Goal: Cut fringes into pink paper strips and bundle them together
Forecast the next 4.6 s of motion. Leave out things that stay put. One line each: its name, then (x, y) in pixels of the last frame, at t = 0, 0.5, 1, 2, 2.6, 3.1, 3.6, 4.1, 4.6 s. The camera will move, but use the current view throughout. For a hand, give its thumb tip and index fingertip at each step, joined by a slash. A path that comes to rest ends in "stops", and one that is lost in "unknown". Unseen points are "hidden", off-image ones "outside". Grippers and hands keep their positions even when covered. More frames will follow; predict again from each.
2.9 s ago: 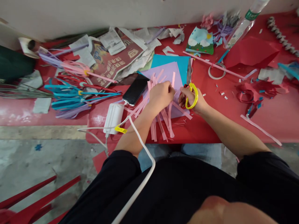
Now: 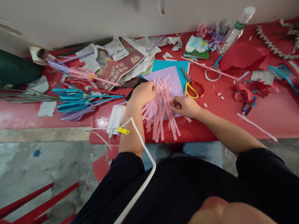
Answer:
bundle of pink paper strips: (161, 108) (161, 110) (159, 108) (156, 93) (135, 72) (130, 72) (117, 74) (126, 76) (120, 77)
left hand: (158, 89)/(157, 91) (169, 94)/(159, 89) (160, 96)/(159, 88) (159, 86)/(158, 76) (138, 69)/(127, 62) (129, 68)/(120, 61) (109, 62)/(110, 63) (119, 66)/(117, 64) (112, 68)/(106, 66)
right hand: (173, 107)/(173, 104) (170, 114)/(168, 110) (171, 111)/(169, 107) (174, 100)/(174, 96) (170, 110)/(168, 103) (170, 108)/(168, 101) (172, 104)/(170, 99) (167, 107)/(167, 107) (162, 116)/(161, 99)

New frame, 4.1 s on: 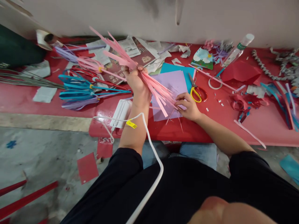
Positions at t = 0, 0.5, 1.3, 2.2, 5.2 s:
bundle of pink paper strips: (139, 73) (133, 73) (129, 69) hidden (113, 103)
single pink paper strip: (154, 108) (154, 108) (154, 108) (154, 108) (170, 118)
left hand: (136, 63)/(132, 61) (127, 64)/(122, 61) (127, 64)/(121, 63) unknown
right hand: (175, 106)/(174, 106) (168, 115)/(168, 99) (219, 133)/(215, 122) (179, 121)/(177, 114) (184, 141)/(183, 125)

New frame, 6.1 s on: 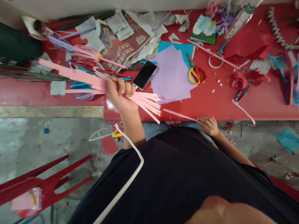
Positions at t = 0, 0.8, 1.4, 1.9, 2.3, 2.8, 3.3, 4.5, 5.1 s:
bundle of pink paper strips: (117, 89) (160, 104) (100, 103) (113, 106) (114, 108) (116, 104) (121, 104) (122, 103) (124, 105)
left hand: (105, 79)/(115, 83) (165, 107)/(161, 103) (94, 93)/(101, 94) (100, 95)/(104, 97) (102, 99)/(107, 101) (108, 95)/(113, 98) (111, 96)/(115, 97) (113, 94)/(121, 96) (117, 93)/(124, 101)
right hand: (199, 123)/(196, 123) (165, 109)/(156, 97) (175, 126)/(166, 124) (169, 87)/(168, 72) (174, 106)/(169, 91) (162, 85)/(164, 69) (188, 112)/(183, 98) (171, 107)/(170, 89) (186, 116)/(188, 100)

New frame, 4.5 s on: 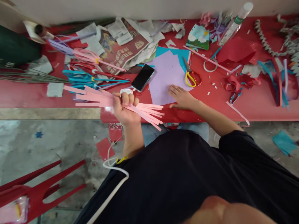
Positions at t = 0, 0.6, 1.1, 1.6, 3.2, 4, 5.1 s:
bundle of pink paper strips: (120, 103) (121, 105) (122, 106) (131, 92) hidden (163, 83) (166, 81)
rolled pink paper stick: (208, 60) (208, 60) (208, 60) (208, 60) (208, 60) (205, 62) (173, 62)
left hand: (110, 95)/(119, 97) (115, 94)/(121, 102) (118, 97)/(123, 100) (127, 86)/(133, 88) unknown
right hand: (169, 108)/(167, 91) (183, 117)/(184, 101) (194, 103)/(195, 92) (219, 130)/(229, 122) (205, 128)/(201, 125) (207, 65)/(208, 64) (190, 69)/(188, 68)

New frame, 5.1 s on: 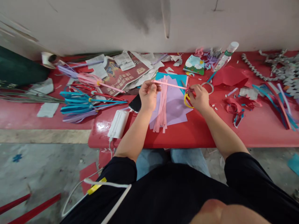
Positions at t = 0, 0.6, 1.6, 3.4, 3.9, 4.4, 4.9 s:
rolled pink paper stick: (172, 85) (172, 87) (171, 95) (172, 124) (172, 125) stops
left hand: (156, 85)/(155, 83) (158, 84)/(157, 84) (152, 82)/(154, 79) (179, 109)/(182, 96) (181, 109)/(184, 102) (185, 108)/(183, 105) (184, 110)/(183, 106)
right hand: (189, 92)/(187, 91) (187, 91)/(188, 88) (205, 78)/(200, 85) unknown

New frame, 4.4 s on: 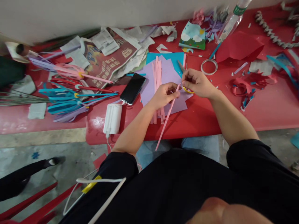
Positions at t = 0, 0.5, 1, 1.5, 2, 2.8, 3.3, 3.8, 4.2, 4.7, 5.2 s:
rolled pink paper stick: (168, 116) (168, 117) (166, 120) (141, 116) (158, 115) (166, 113) (173, 118) (172, 119) (175, 120) (176, 119) (178, 120)
left hand: (183, 93)/(180, 90) (183, 97)/(181, 92) (183, 93)/(180, 90) (174, 85)/(176, 86) (178, 85)/(176, 85) (178, 83)/(175, 88) (181, 86)/(175, 88) (182, 86)/(175, 89) (178, 85)/(174, 88) (175, 86)/(173, 87) (176, 88)/(173, 86)
right hand: (179, 84)/(184, 83) (179, 86)/(182, 85) (180, 87)/(181, 85) (183, 78)/(185, 77) (178, 80)/(181, 82) (174, 82)/(179, 82) (175, 84)/(178, 84) (174, 85)/(178, 85) (173, 85)/(177, 85) stops

